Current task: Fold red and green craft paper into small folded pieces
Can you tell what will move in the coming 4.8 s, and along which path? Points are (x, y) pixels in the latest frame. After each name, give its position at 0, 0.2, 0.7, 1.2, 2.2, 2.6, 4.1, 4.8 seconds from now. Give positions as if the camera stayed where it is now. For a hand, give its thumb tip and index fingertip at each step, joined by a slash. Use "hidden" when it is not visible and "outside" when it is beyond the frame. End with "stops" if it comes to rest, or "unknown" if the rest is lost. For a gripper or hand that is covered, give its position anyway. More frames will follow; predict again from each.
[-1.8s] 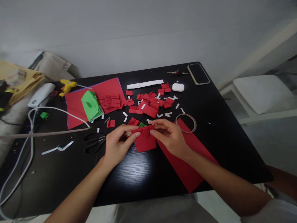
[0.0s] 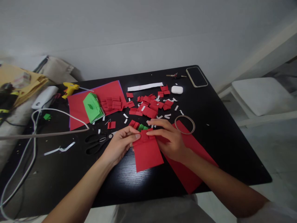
long red paper strip: (148, 152) (149, 155) (147, 170) (150, 173) (149, 174) (150, 176) (153, 141) (150, 142)
left hand: (142, 135)/(137, 135) (137, 130)/(138, 137) (137, 154)/(140, 151) (139, 159)/(141, 154) (136, 160)/(141, 156) (138, 160)/(141, 160) (141, 136)/(141, 132) (143, 136)/(139, 134)
right hand: (151, 136)/(146, 132) (151, 135)/(147, 134) (151, 150)/(147, 150) (154, 153)/(147, 154) (154, 153)/(145, 157) (153, 154)/(146, 157) (150, 134)/(149, 127) (149, 135)/(149, 129)

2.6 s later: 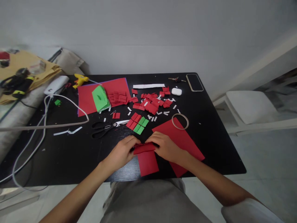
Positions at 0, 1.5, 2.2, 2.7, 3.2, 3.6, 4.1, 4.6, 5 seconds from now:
long red paper strip: (147, 160) (154, 129) (151, 130) (148, 135) (146, 134) (147, 134) (149, 136) (150, 134) (148, 133)
left hand: (138, 147)/(141, 146) (144, 124)/(144, 121) (145, 124)/(141, 123) (147, 128)/(144, 121) (145, 128)/(142, 121) (143, 126)/(139, 120) (148, 130)/(144, 125) (147, 127)/(144, 123) (146, 126)/(143, 124)
right hand: (151, 143)/(145, 144) (151, 124)/(150, 119) (151, 124)/(150, 120) (149, 126)/(150, 124) (151, 126)/(152, 121) (155, 127)/(151, 120) (150, 125)/(150, 123) (150, 122)/(152, 125) (150, 122)/(151, 123)

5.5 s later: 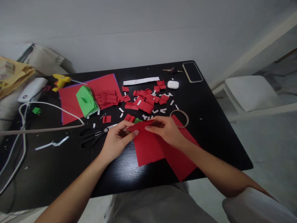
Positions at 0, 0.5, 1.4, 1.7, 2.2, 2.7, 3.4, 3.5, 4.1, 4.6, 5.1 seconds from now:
long red paper strip: (147, 144) (147, 145) (146, 145) (146, 145) (146, 144) (146, 144) (146, 145) (146, 145) (144, 141) (145, 137) (144, 136)

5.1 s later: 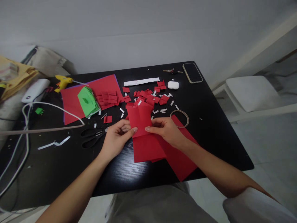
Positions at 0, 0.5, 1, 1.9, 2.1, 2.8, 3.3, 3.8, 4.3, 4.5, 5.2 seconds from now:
long red paper strip: (144, 136) (143, 135) (145, 143) (147, 156) (147, 156) (147, 157) (147, 157) (147, 159) (145, 159) (146, 159) (138, 136)
left hand: (139, 130)/(136, 127) (140, 131)/(134, 129) (136, 130)/(134, 128) (135, 133)/(137, 130) (135, 133)/(138, 132) (134, 133)/(137, 131) (131, 133)/(139, 133) (130, 133)/(137, 132) (129, 134)/(138, 132) (129, 135)/(138, 133) (124, 128)/(133, 127)
right hand: (144, 129)/(146, 128) (144, 128)/(147, 128) (146, 127)/(147, 125) (146, 129)/(145, 129) (146, 129)/(145, 129) (147, 130)/(144, 128) (151, 128)/(146, 130) (152, 129)/(146, 130) (152, 130)/(145, 130) (152, 129)/(144, 128) (152, 117)/(149, 117)

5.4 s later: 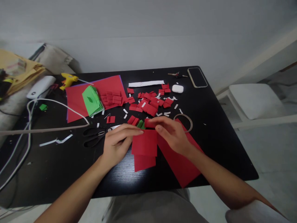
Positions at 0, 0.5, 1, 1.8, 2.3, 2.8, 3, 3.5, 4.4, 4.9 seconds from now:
long red paper strip: (144, 149) (140, 141) (141, 143) (142, 145) (141, 147) (141, 148) (141, 148) (140, 148) (140, 146) (136, 151)
left hand: (134, 132)/(144, 133) (141, 132)/(140, 128) (145, 138)/(145, 131) (144, 138)/(145, 133) (145, 139)/(142, 132) (144, 138)/(145, 135) (143, 138)/(145, 137) (142, 136)/(145, 137) (141, 134)/(140, 132) (139, 131)/(139, 134)
right hand: (153, 126)/(150, 123) (148, 131)/(149, 127) (148, 131)/(146, 130) (145, 136)/(146, 133) (145, 137)/(145, 133) (146, 137)/(145, 132) (145, 136)/(146, 132) (148, 132)/(146, 133) (146, 134)/(148, 136) (144, 139)/(145, 135)

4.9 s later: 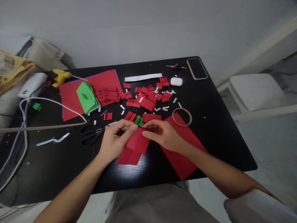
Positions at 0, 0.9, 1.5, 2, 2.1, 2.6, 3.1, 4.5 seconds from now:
long red paper strip: (134, 147) (137, 148) (139, 148) (141, 145) (142, 144) (143, 147) stops

